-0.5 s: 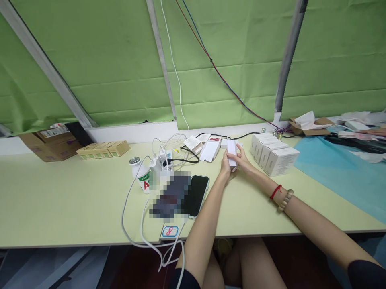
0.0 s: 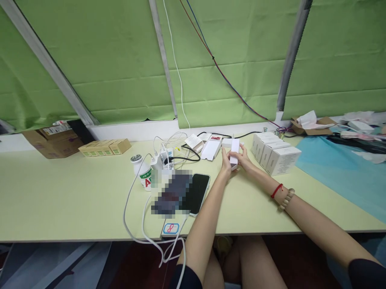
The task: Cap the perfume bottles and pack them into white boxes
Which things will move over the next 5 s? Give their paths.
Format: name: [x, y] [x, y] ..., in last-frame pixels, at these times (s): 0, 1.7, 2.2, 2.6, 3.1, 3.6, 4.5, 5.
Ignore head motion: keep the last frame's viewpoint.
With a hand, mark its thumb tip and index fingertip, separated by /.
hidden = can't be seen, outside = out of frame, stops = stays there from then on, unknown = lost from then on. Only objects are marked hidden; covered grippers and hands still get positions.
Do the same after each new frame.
small white perfume box: [235, 152] [245, 146] [245, 146] [245, 146] [240, 145] [243, 144] [233, 147] [233, 145]
flat white carton blank: [210, 149] [210, 149] [210, 149] [210, 149] [210, 149] [218, 146] [214, 144] [204, 145]
left hand: [223, 146]/[240, 153] [258, 168]/[242, 144] [252, 166]/[242, 145] [250, 165]/[244, 145] [224, 152]/[213, 148] [219, 151]/[213, 149] [212, 146]/[204, 146] [221, 145]/[214, 142]

